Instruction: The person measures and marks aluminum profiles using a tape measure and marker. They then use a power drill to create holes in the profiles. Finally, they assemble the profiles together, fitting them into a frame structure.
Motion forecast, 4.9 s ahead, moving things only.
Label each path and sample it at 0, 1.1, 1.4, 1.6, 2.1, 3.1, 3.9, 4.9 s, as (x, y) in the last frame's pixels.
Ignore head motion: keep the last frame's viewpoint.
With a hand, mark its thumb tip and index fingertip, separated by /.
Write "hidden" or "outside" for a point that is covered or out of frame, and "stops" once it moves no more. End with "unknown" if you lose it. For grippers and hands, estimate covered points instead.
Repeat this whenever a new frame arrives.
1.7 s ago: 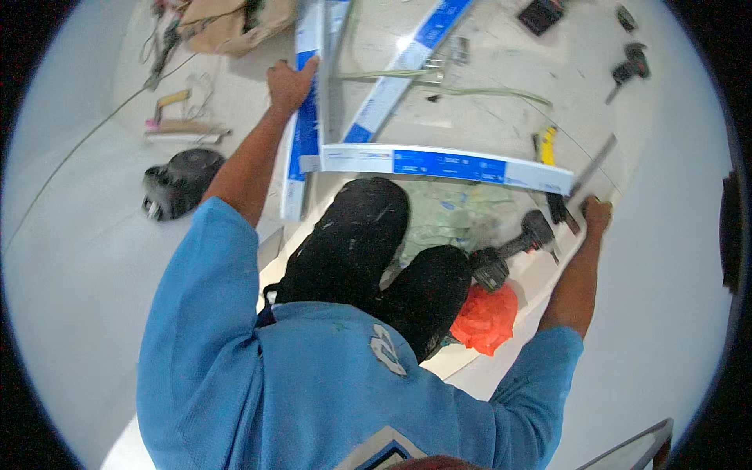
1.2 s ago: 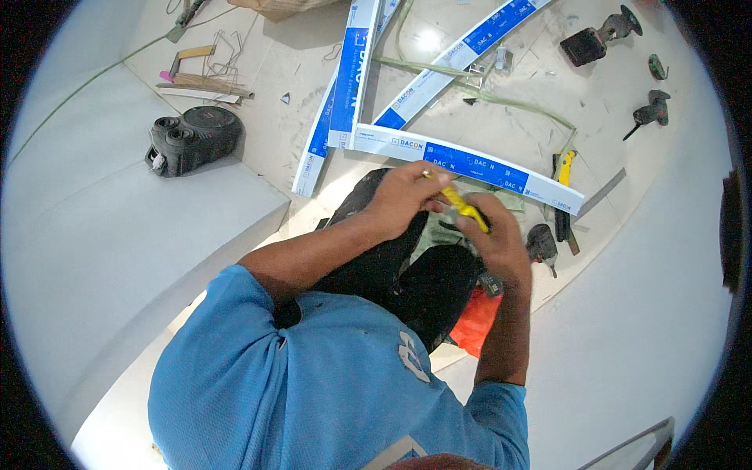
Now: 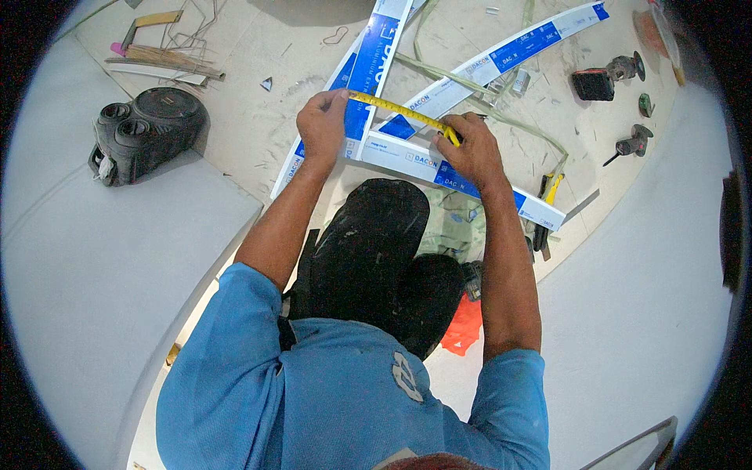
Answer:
yellow and black tape measure: (452, 134) (448, 136) (449, 136) (449, 137) (448, 204) (451, 321) (455, 298) (307, 164)
left hand: (344, 92)/(340, 95) (347, 96)/(344, 99) (348, 95)/(345, 99) (348, 95)/(346, 97) (365, 114)/(363, 107) (459, 289)/(452, 288) (466, 278)/(465, 248) (328, 145)/(311, 141)
right hand: (439, 139)/(446, 124) (439, 146)/(446, 126) (439, 146)/(445, 126) (438, 146)/(444, 126) (422, 205)/(433, 176) (455, 292)/(443, 284) (472, 263)/(459, 256) (514, 188)/(507, 187)

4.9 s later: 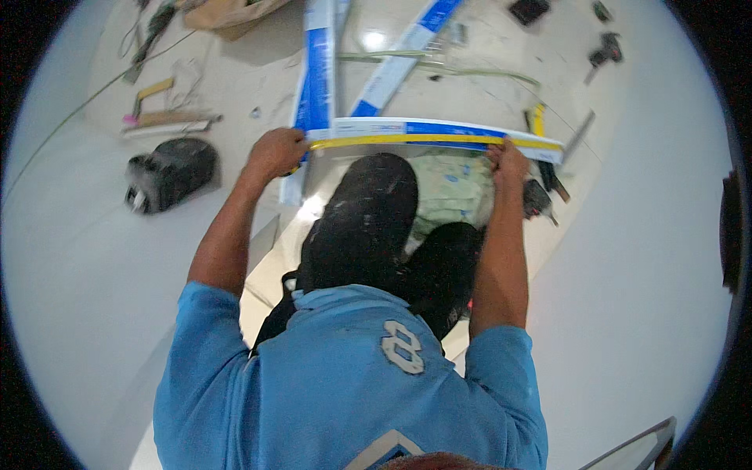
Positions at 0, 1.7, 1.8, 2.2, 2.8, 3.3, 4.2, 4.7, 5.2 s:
yellow and black tape measure: (291, 162) (448, 208) (442, 205) stops
L-shaped aluminum frame with blue and white film: (320, 82) (320, 82) (320, 82) (320, 82) (315, 69) outside hidden hidden hidden
teal cordless drill: hidden hidden hidden hidden hidden hidden (448, 312) (454, 314) (562, 412)
left hand: (308, 145)/(297, 147) (456, 187)/(446, 187) (446, 192)/(438, 186) (429, 160)/(423, 142) (321, 53)/(329, 48) outside unknown
right hand: (503, 136)/(497, 138) (475, 210)/(470, 208) (493, 221)/(491, 218) (478, 173)/(477, 178) (472, 124)/(473, 131) (504, 112)/(493, 115) (494, 291)/(499, 296) (441, 299)/(450, 298) (538, 395)/(562, 391)

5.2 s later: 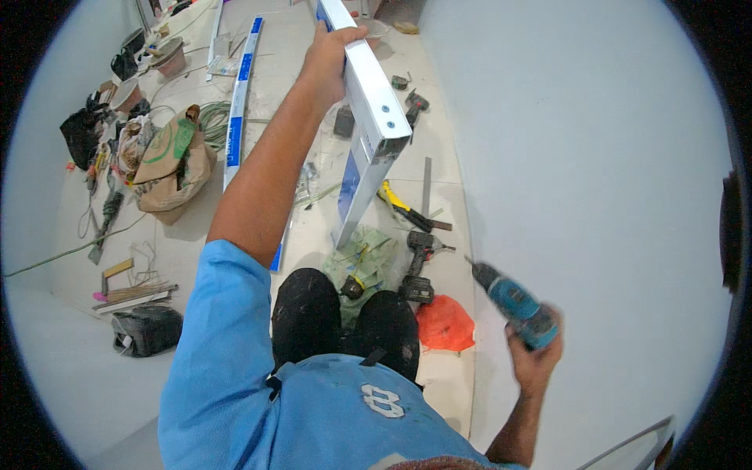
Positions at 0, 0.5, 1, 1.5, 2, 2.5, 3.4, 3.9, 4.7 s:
teal cordless drill: (519, 309) (587, 166) (536, 64) (529, 50) (484, 13) (460, 6) (472, 6) outside outside
left hand: (365, 32)/(347, 17) (370, 35)/(330, 25) (372, 33)/(345, 20) (370, 31)/(356, 18) (369, 30)/(355, 18) (357, 31)/(345, 17) (359, 30)/(346, 16) (353, 31)/(336, 17) (361, 32)/(350, 19)
right hand: (507, 332)/(524, 312) (582, 203)/(591, 167) (539, 99)/(549, 81) (534, 85)/(553, 66) (517, 44)/(488, 24) (506, 43)/(480, 25) (519, 43)/(475, 11) (510, 14)/(474, 13) (511, 2)/(476, 8)

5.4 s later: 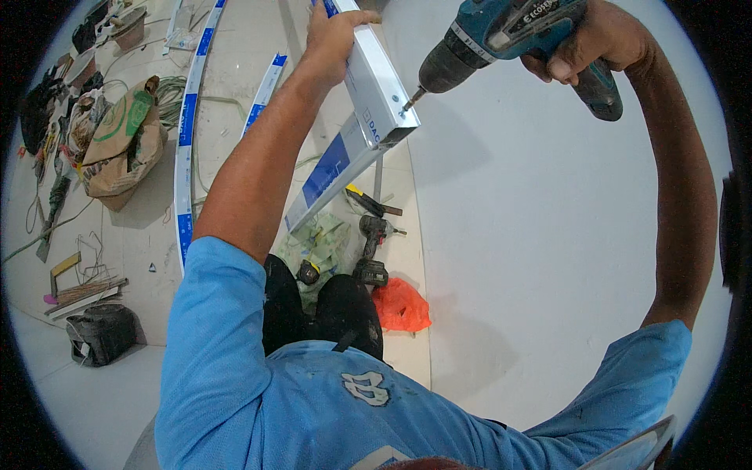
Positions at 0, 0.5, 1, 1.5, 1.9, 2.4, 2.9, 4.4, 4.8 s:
teal cordless drill: (513, 26) (513, 22) (512, 29) (505, 14) (502, 17) (512, 22) (506, 13) (497, 5) (498, 5)
right hand: (557, 75)/(540, 68) (556, 67)/(551, 63) (556, 77)/(532, 72) (548, 56)/(512, 38) (539, 56)/(506, 41) (540, 71)/(511, 51) (541, 63)/(530, 56) (543, 44)/(507, 34) (546, 43)/(509, 32)

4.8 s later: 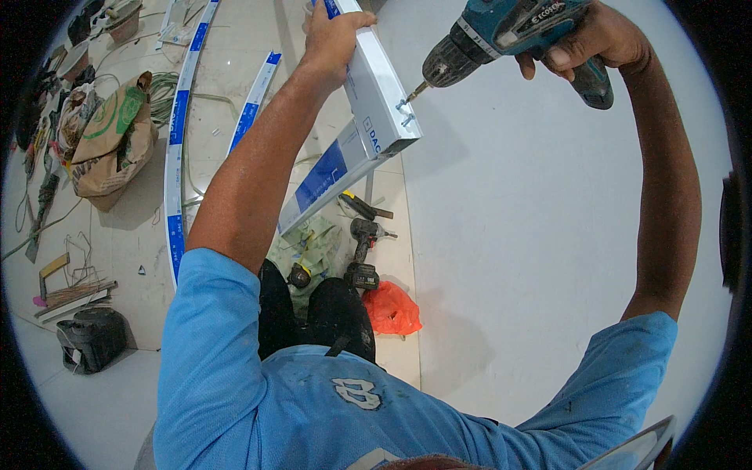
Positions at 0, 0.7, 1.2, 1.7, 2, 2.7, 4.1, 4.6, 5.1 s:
L-shaped aluminum frame with blue and white film: (370, 78) (373, 78) (371, 76) (371, 76) (369, 75) (368, 74) (351, 67) (352, 70) (359, 71)
teal cordless drill: (515, 23) (515, 26) (519, 22) (517, 23) (517, 23) (553, 21) (339, 253) stops
left hand: (367, 18)/outside (370, 18)/(351, 1) (370, 19)/outside (367, 18)/outside (367, 17)/outside (372, 17)/(347, 1) (363, 13)/(357, 12) stops
right hand: (559, 66)/(523, 51) (556, 73)/(536, 64) (559, 66)/(554, 62) (557, 69)/(531, 58) (557, 69)/(551, 63) (581, 77)/(566, 58) (409, 142)/(427, 136) (398, 110)/(412, 116) (407, 113)/(423, 111)

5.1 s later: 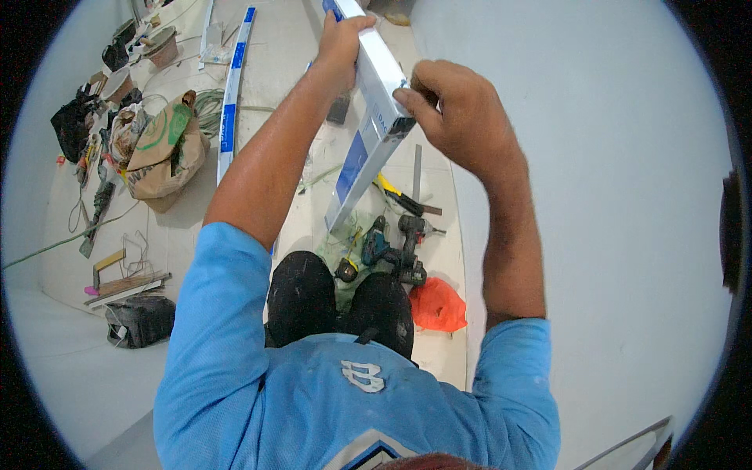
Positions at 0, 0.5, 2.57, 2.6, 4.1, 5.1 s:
L-shaped aluminum frame with blue and white film: (376, 68) (371, 121) (374, 54) (368, 53) (370, 48) (338, 54)
teal cordless drill: (376, 246) (376, 246) (518, 21) (507, 18) (497, 7) (354, 263)
left hand: (370, 16)/(364, 12) (377, 48)/(389, 61) (388, 58)/(381, 66) (383, 56)/(376, 66) (376, 51)/(369, 63) (354, 58)/(361, 71)
right hand: (405, 96)/(421, 92) (417, 152)/(419, 151) (535, 44)/(509, 5) (529, 42)/(503, 5) (542, 18)/(521, 7) (336, 229)/(361, 187)

